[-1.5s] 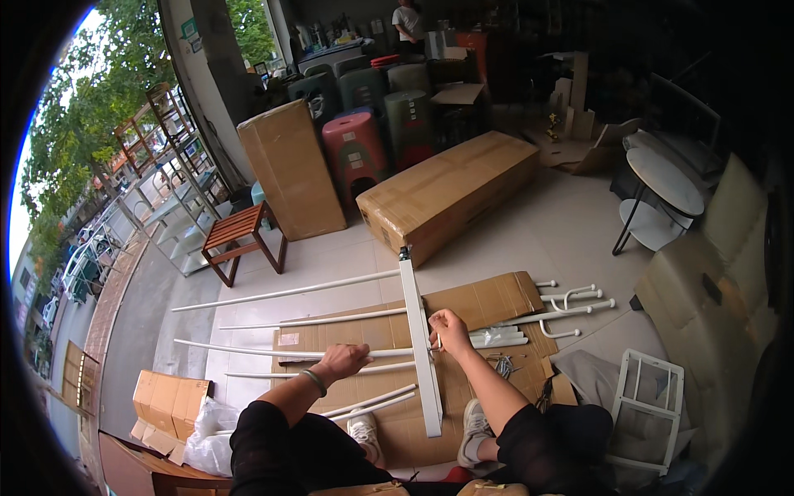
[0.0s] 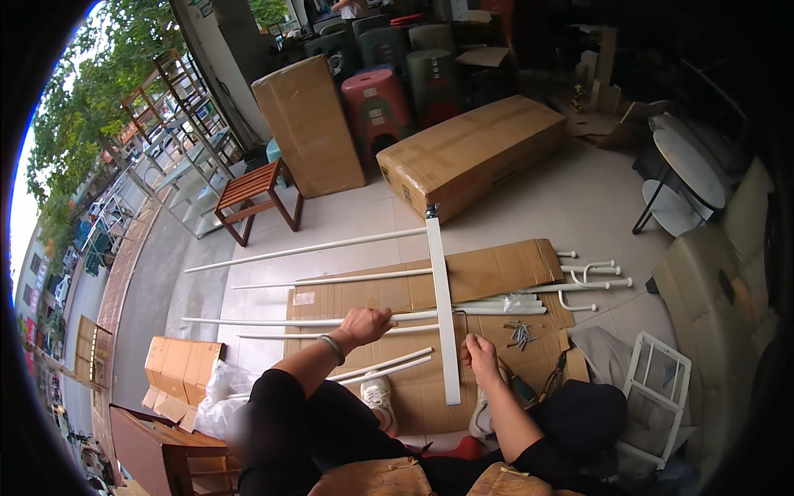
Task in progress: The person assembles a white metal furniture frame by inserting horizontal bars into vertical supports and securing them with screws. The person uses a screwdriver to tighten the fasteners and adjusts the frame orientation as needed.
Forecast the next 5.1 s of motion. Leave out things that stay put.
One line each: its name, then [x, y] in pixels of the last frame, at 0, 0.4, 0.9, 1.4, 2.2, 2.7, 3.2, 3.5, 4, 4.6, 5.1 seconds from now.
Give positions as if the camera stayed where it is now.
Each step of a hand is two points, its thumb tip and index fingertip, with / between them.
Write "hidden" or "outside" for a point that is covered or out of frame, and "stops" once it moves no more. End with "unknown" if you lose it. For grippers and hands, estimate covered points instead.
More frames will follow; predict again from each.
small metal hex key: [465, 321] [467, 309] [461, 309] [464, 309] [464, 294] [464, 307] stops
right hand: [468, 334]/[463, 347] [463, 313]/[473, 312] [459, 306]/[457, 320] [463, 312]/[459, 317] [463, 290]/[467, 300] [461, 297]/[462, 289] [463, 310]/[463, 305] [464, 306]/[466, 324] [464, 309]/[466, 323] [465, 308]/[468, 319] [466, 308]/[469, 310]

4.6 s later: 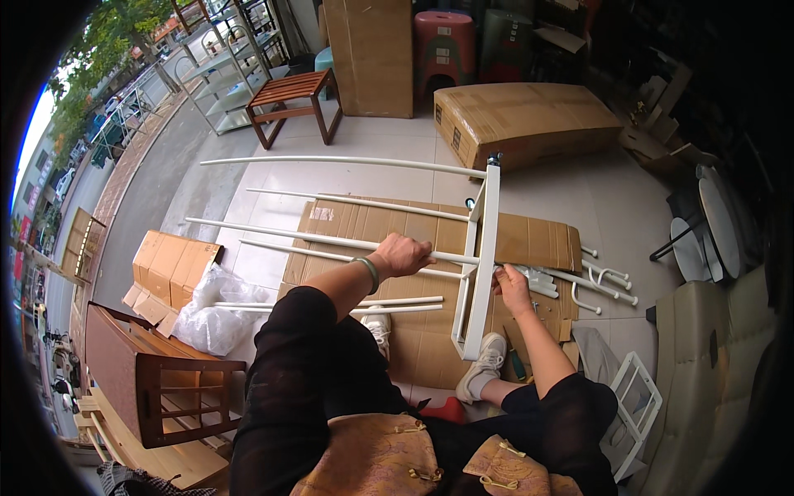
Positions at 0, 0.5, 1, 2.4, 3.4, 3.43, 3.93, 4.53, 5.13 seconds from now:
straight white metal tube: [366, 311] [366, 311] [366, 311] [330, 309] [319, 304] [319, 304] [312, 332] [316, 315] [323, 320]
small metal hex key: [500, 265] [500, 268] [500, 268] [503, 326] hidden hidden hidden hidden hidden
left hand: [433, 261]/[421, 253] [435, 261]/[421, 254] [435, 262]/[421, 255] [398, 312]/[395, 305] [380, 323]/[368, 313] [377, 324]/[366, 314] [376, 352]/[368, 341] [375, 345]/[364, 335] [382, 343]/[371, 333]
right hand: [497, 267]/[495, 279] [498, 267]/[499, 271] [499, 268]/[496, 279] [510, 337]/[511, 334] [609, 336]/[609, 334] [592, 330]/[591, 330] [528, 325]/[529, 335] [482, 441]/[483, 448] [496, 390]/[498, 395]

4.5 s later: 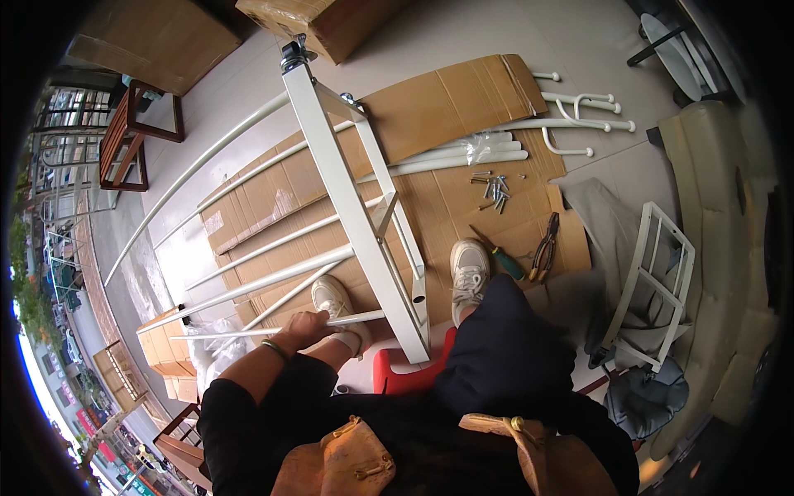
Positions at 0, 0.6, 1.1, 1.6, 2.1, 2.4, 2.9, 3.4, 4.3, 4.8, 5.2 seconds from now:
straight white metal tube: [273, 331] [283, 328] [237, 345] [260, 366] stops
silver screw: hidden hidden hidden [469, 303] [443, 285] [441, 287] [433, 294] stops
left hand: [338, 331]/[322, 324] [343, 323]/[329, 315] [304, 333]/[291, 325] [328, 338]/[321, 326] [337, 335]/[325, 327] stops
right hand: [510, 343]/[514, 347] [502, 280]/[506, 284] [559, 279]/[562, 279] [480, 314]/[469, 298] [448, 289]/[442, 278] [444, 291]/[441, 284] [432, 293]/[436, 297] [432, 292]/[437, 296] [433, 300]/[433, 297] [439, 293]/[436, 293] [436, 293]/[436, 296]

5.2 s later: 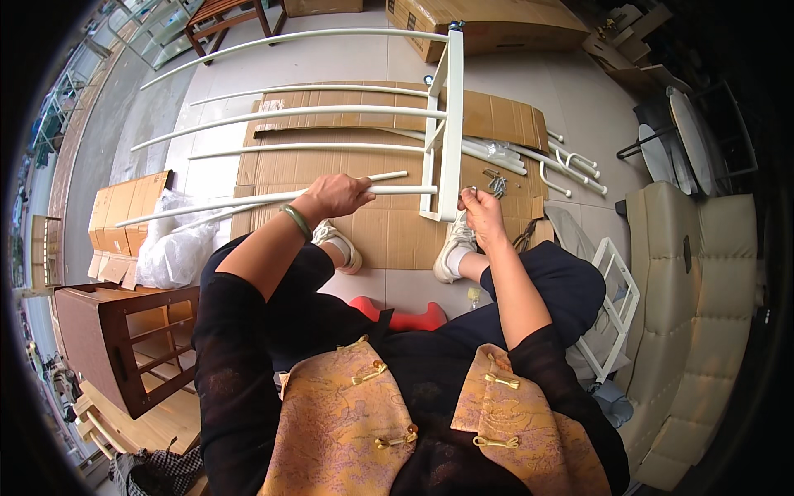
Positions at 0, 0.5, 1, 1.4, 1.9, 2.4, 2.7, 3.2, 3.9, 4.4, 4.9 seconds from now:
straight white metal tube: [269, 197] [272, 197] [271, 187] [271, 187] [280, 187] [280, 183] [285, 184] stops

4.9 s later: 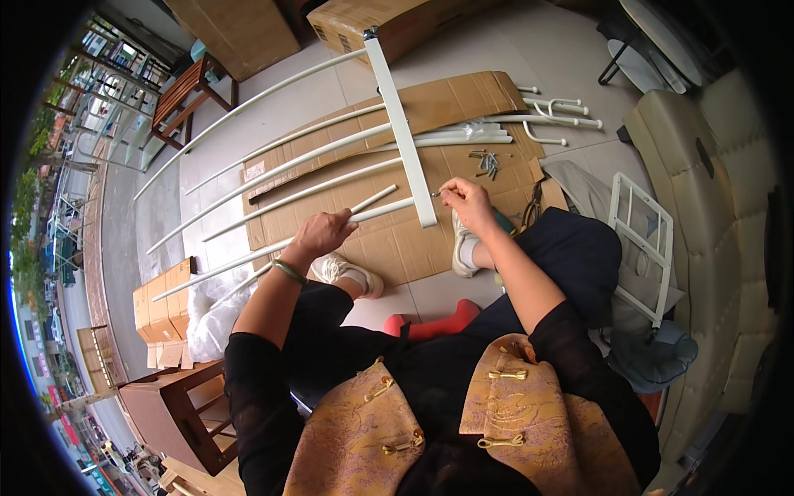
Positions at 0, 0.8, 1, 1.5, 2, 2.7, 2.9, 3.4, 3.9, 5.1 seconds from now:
small metal hex key: [439, 193] [439, 195] [438, 195] [438, 194] [442, 195] [456, 192] [448, 189] [438, 192] [437, 193] hidden
right hand: [442, 191]/[441, 193] [443, 195]/[445, 192] [444, 195]/[445, 194] [437, 189]/[439, 195] [435, 187]/[441, 192] [456, 187]/[451, 185] [451, 190]/[445, 188] [443, 195]/[441, 190] [440, 194]/[439, 190] [424, 196]/[427, 194]

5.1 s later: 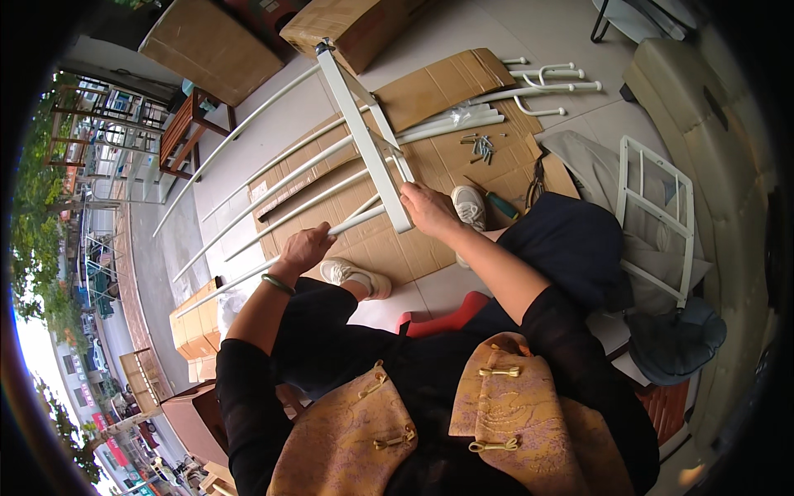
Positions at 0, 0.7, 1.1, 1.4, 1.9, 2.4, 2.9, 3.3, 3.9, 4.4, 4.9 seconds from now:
straight white metal tube: [275, 262] [275, 261] [276, 262] [276, 262] [274, 263] [278, 262] [281, 256] [285, 254] [297, 245] stops
small metal hex key: hidden hidden hidden hidden hidden hidden hidden [414, 187] [433, 219] [428, 252] [425, 233]
right hand: [403, 198]/[407, 195] [405, 186]/[415, 198] [409, 187]/[418, 194] [407, 187]/[418, 193] [410, 187]/[419, 194] [406, 187]/[414, 193] [401, 193]/[411, 196] [410, 190]/[412, 192] [431, 193]/[429, 185] [451, 217]/[447, 216] [409, 268]/[409, 267]

